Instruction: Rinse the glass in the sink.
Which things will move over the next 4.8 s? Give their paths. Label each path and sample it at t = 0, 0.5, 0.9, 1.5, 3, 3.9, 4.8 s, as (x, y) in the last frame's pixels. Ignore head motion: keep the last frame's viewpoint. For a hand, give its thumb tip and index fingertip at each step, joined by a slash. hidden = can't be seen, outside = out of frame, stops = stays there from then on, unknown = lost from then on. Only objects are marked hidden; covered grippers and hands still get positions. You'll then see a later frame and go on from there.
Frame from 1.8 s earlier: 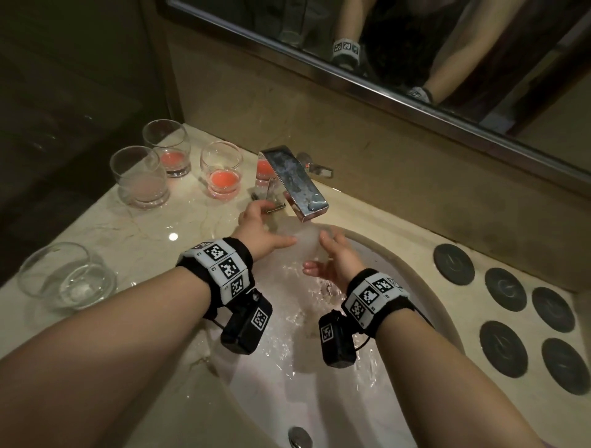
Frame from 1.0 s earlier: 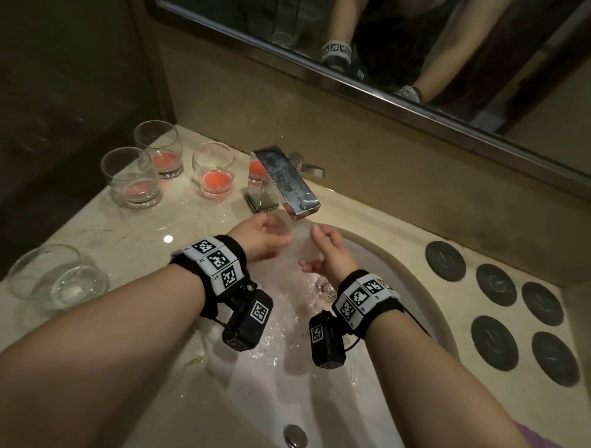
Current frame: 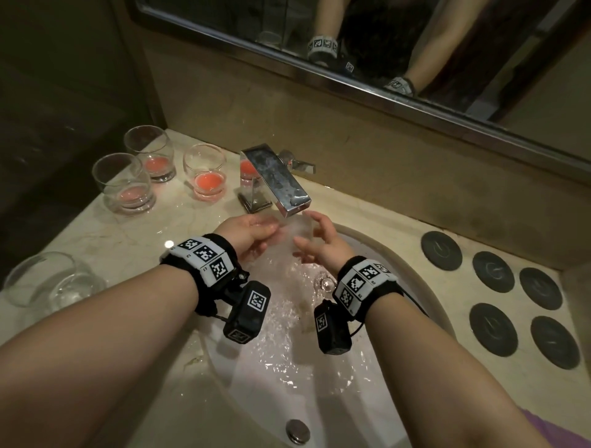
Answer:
clear glass tumbler: (290, 233) (293, 229) (289, 233) (294, 239) (265, 232) (272, 292) (126, 313)
left hand: (277, 226)/(280, 220) (277, 226)/(280, 219) (288, 239)/(285, 229) (280, 249)/(274, 240) (252, 250)/(234, 234) (252, 291)/(256, 303) (123, 329)/(133, 316)
right hand: (293, 238)/(303, 212) (290, 234)/(307, 210) (302, 221)/(300, 228) (282, 256)/(303, 235) (267, 235)/(295, 213) (271, 316)/(292, 260) (216, 329)/(226, 303)

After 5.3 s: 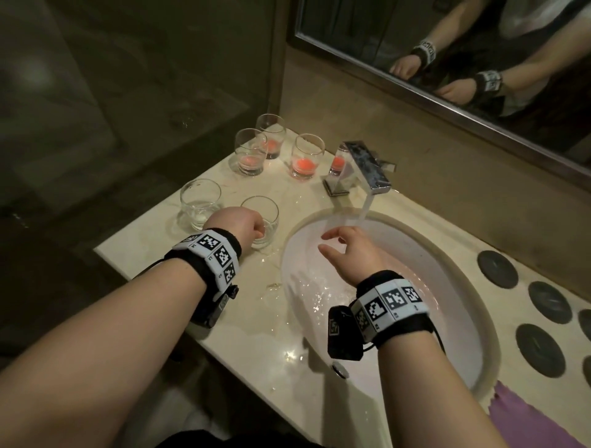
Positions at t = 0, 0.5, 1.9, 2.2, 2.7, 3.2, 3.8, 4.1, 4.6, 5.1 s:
clear glass tumbler: (250, 151) (250, 151) (260, 145) (296, 120) (379, 219) (363, 219) (365, 222) (365, 233) (372, 226) (362, 222)
left hand: (258, 231)/(259, 231) (257, 191)/(253, 190) (256, 140)/(247, 136) (291, 120)/(286, 123) (383, 222)/(381, 215) (353, 221)/(345, 202) (353, 226)/(345, 205) (354, 230)/(345, 211) (362, 230)/(353, 215) (358, 230)/(355, 218)
right hand: (319, 244)/(321, 237) (317, 240)/(317, 234) (317, 203)/(319, 205) (325, 191)/(341, 174) (362, 242)/(388, 208) (354, 234)/(377, 212) (353, 239)/(371, 208) (383, 251)/(380, 217) (368, 243)/(388, 213) (351, 238)/(372, 211)

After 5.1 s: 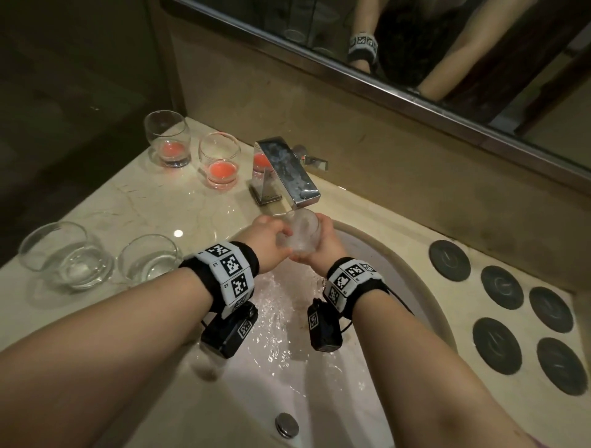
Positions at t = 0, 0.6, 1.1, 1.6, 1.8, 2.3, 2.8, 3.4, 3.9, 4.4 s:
clear glass tumbler: (301, 231) (305, 260) (310, 256) (304, 237) (305, 238) (311, 260) (307, 244) (311, 258) (309, 253) (298, 238)
left hand: (292, 249)/(289, 232) (291, 266)/(289, 250) (290, 261)/(284, 241) (284, 252)/(275, 229) (282, 254)/(273, 226) (295, 258)/(284, 235) (285, 260)/(275, 235) (287, 263)/(276, 238) (292, 255)/(289, 249) (282, 239)/(285, 240)
right hand: (287, 256)/(310, 217) (308, 283)/(320, 240) (307, 277)/(329, 241) (292, 259)/(317, 224) (293, 260)/(319, 224) (313, 284)/(323, 236) (305, 270)/(323, 227) (309, 282)/(326, 235) (302, 271)/(316, 240) (301, 242)/(304, 223)

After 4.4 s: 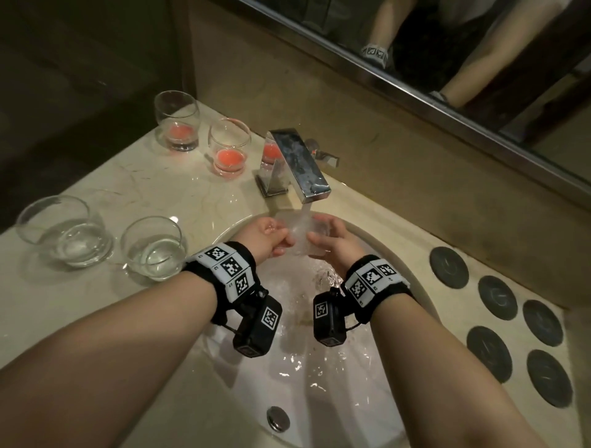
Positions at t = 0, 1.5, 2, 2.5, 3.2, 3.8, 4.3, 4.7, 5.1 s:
clear glass tumbler: (303, 233) (297, 229) (293, 229) (296, 224) (301, 231) (311, 237) (328, 269) (333, 281) (295, 301)
left hand: (286, 232)/(289, 233) (284, 230)/(285, 221) (279, 231)/(281, 223) (279, 228)/(273, 237) (285, 234)/(287, 233) (306, 243)/(305, 242) (304, 265)/(301, 257) (312, 284)/(307, 286) (278, 304)/(282, 315)
right hand: (305, 237)/(309, 218) (300, 226)/(309, 211) (296, 230)/(306, 217) (286, 235)/(311, 208) (304, 241)/(317, 227) (302, 261)/(319, 228) (331, 288)/(343, 250) (348, 300)/(337, 248) (287, 327)/(307, 255)

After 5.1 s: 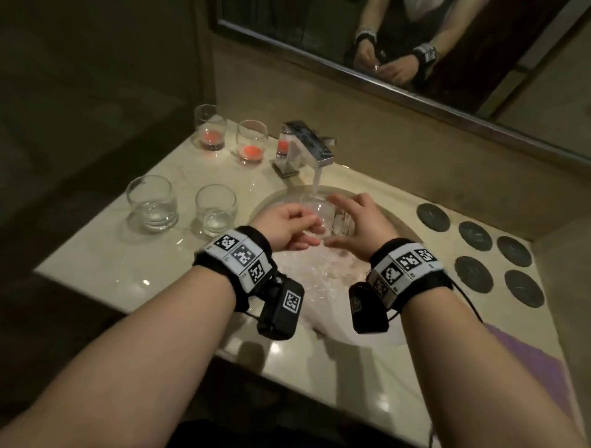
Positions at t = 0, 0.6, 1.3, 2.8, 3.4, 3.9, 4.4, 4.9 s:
clear glass tumbler: (326, 217) (160, 234) (117, 229) (135, 224) stops
clear glass tumbler: (252, 141) (252, 141) (252, 141) (252, 141) (248, 126) (244, 112) (302, 155) (323, 208)
left hand: (316, 216)/(320, 220) (159, 234)/(166, 237) (116, 238)/(129, 240) (245, 108)/(243, 108) unknown
right hand: (322, 240)/(328, 193) (277, 236)/(301, 218) (252, 210)/(260, 201) (295, 180)/(290, 185) (291, 191)/(287, 195) (270, 176)/(275, 159) (275, 179)/(309, 143) (307, 223)/(330, 201)

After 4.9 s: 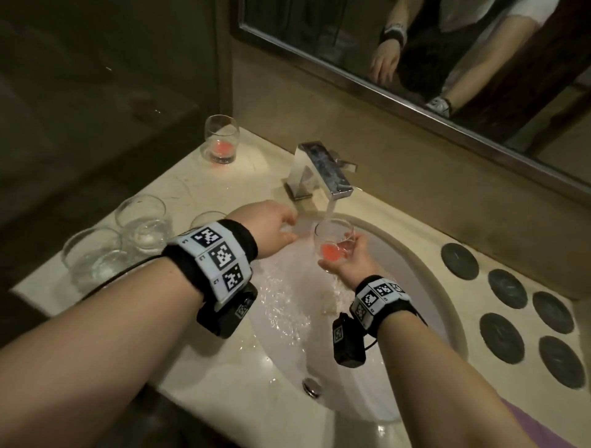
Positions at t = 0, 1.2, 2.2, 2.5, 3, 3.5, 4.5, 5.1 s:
clear glass tumbler: (333, 240) (337, 251) (337, 232) (344, 243) (348, 226) (332, 223) (345, 234) (335, 231)
left hand: (299, 231)/(296, 216) (316, 228)/(310, 224) (311, 226)/(309, 224) (315, 226)/(315, 226) (318, 227)/(318, 224) (306, 230)/(305, 226) (320, 231)/(317, 223) (312, 231)/(310, 223)
right hand: (312, 262)/(341, 236) (344, 270)/(357, 237) (332, 255)/(349, 221) (350, 266)/(357, 226) (340, 248)/(362, 215) (326, 243)/(347, 216) (351, 249)/(359, 208) (333, 248)/(350, 213)

